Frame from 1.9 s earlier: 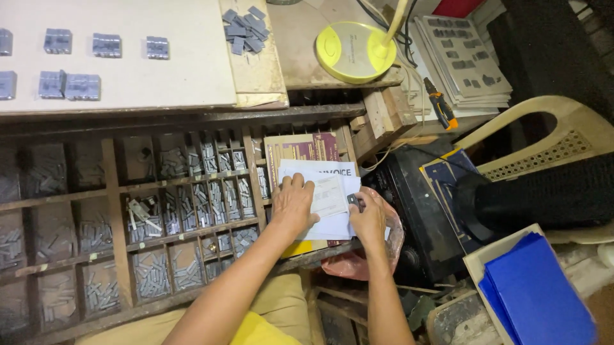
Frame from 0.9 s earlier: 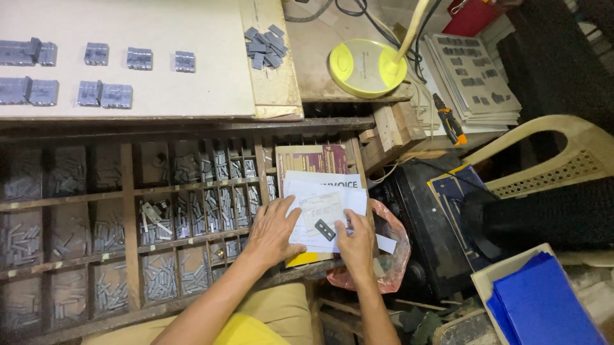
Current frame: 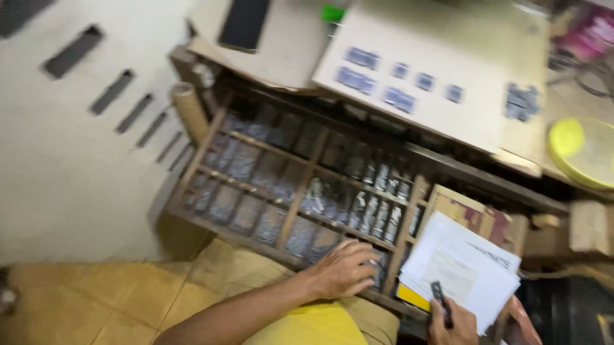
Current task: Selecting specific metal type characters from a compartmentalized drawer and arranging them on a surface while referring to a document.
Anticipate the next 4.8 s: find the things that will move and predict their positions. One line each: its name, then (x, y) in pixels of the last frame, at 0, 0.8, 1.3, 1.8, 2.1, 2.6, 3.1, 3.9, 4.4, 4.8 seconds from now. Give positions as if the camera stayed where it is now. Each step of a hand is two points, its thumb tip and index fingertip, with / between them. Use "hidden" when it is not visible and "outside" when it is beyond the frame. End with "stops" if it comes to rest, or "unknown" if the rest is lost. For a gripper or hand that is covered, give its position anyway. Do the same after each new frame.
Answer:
small metal type piece: hidden hidden (257, 127) (237, 190) (241, 206) (249, 229) (226, 229) (284, 244) (319, 260) (321, 264)
small metal type piece: hidden hidden hidden hidden hidden hidden hidden (306, 242) (324, 262) (325, 267)
left hand: (370, 284)/(372, 273) (231, 265)/(232, 273) (222, 253)/(224, 257) (208, 208)/(205, 195) (233, 220)/(231, 204) (243, 246)/(243, 225) (223, 237)/(228, 230) (283, 251)/(280, 236) (318, 272)/(318, 245) (322, 275)/(322, 248)
right hand: (434, 304)/(442, 297) (252, 126)/(253, 126) (258, 125)/(259, 122) (242, 190)/(245, 179) (249, 210)/(250, 201) (249, 233)/(247, 242) (274, 175)/(269, 176) (314, 247)/(317, 232) (333, 273)/(333, 247) (338, 277)/(338, 253)

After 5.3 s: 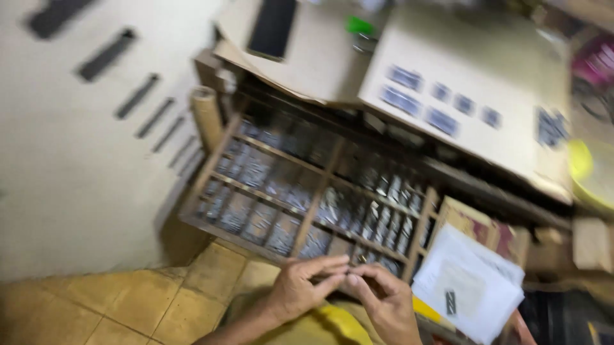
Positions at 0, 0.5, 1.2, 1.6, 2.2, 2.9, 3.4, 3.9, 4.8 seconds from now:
small metal type piece: (344, 271) (263, 253) (254, 250) (270, 226) (319, 247) (336, 259) (337, 262) hidden hidden
small metal type piece: hidden hidden (271, 188) (296, 216) (326, 245) (338, 260) (339, 263) (335, 265) (254, 248)
left hand: (345, 277)/(346, 256) (265, 260)/(263, 245) (256, 257)/(254, 242) (271, 232)/(268, 220) (316, 257)/(313, 238) (336, 269)/(334, 249) (337, 271)/(335, 251) (331, 268)/(332, 252) (254, 255)/(254, 241)
right hand: (352, 278)/(348, 276) (292, 185)/(289, 185) (279, 194)/(274, 187) (301, 216)/(299, 209) (330, 250)/(324, 252) (347, 269)/(336, 261) (349, 273)/(338, 264) (336, 272)/(334, 268) (269, 188)/(256, 187)

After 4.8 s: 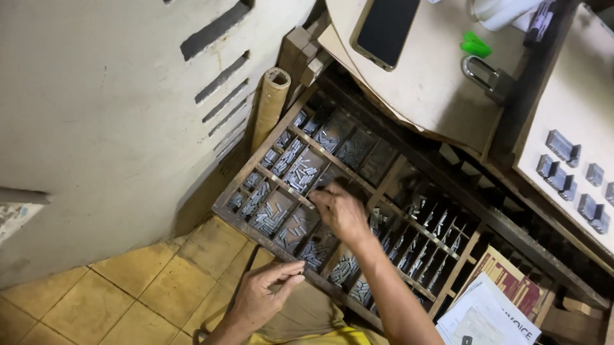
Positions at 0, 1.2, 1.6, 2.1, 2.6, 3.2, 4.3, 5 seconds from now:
small metal type piece: hidden hidden (361, 247) (395, 292) (403, 308) (403, 315) (403, 322) (399, 317)
left hand: (302, 280)/(303, 263) (308, 284)/(311, 266) (330, 268)/(333, 261) (383, 305)/(391, 289) (394, 317)/(399, 293) (401, 325)/(409, 303) (398, 328)/(408, 309) (392, 322)/(401, 302)
right hand: (323, 202)/(308, 196) (323, 187)/(327, 195) (364, 253)/(363, 240) (403, 297)/(401, 282) (411, 322)/(407, 298) (404, 324)/(404, 313) (407, 332)/(401, 319) (400, 328)/(397, 315)

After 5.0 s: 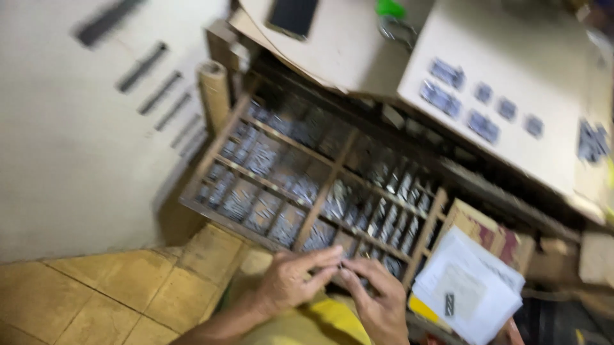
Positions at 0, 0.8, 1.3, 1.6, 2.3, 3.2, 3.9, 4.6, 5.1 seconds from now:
small metal type piece: (342, 264) (262, 238) (266, 239) (270, 234) hidden hidden hidden hidden hidden
small metal type piece: hidden hidden hidden (283, 164) (326, 230) (336, 257) stops
left hand: (337, 270)/(338, 247) (263, 246)/(263, 231) (266, 246)/(267, 232) (270, 242)/(271, 227) (310, 248)/(304, 226) (333, 265)/(332, 241) (333, 264)/(333, 245) (330, 267)/(333, 249) (331, 268)/(334, 251)
right hand: (346, 274)/(343, 264) (294, 166)/(295, 160) (283, 167)/(291, 171) (282, 167)/(281, 166) (332, 238)/(329, 228) (343, 264)/(338, 255) (338, 267)/(335, 258) stops

